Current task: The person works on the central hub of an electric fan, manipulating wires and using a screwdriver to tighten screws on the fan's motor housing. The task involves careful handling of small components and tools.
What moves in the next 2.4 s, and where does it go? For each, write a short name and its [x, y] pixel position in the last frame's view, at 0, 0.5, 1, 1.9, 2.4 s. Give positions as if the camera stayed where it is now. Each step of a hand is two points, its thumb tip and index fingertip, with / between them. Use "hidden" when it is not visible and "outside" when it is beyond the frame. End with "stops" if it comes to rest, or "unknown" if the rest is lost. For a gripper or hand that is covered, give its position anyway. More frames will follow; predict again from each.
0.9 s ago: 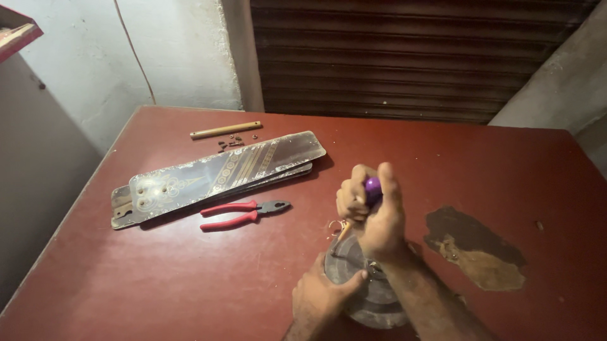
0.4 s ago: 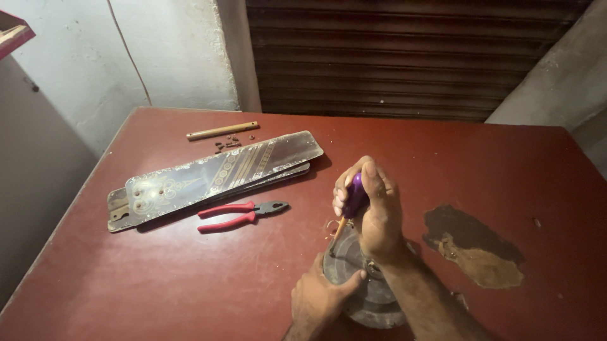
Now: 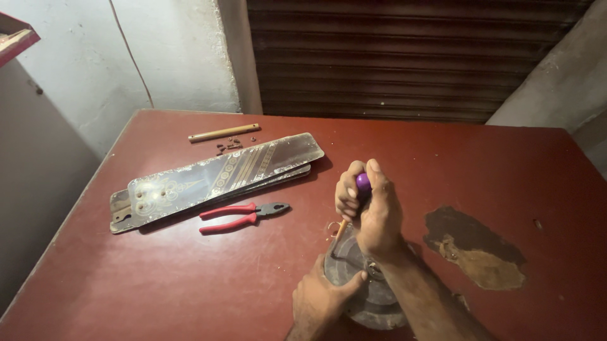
purple-handled screwdriver: [352, 208] [376, 189] [391, 244] stops
left hand: [366, 276]/[332, 258] [362, 274]/[329, 258] [354, 273]/[328, 256] stops
right hand: [380, 164]/[359, 195] [346, 172]/[351, 184] [325, 257]/[332, 245] [334, 256]/[332, 246] [329, 254]/[336, 245]

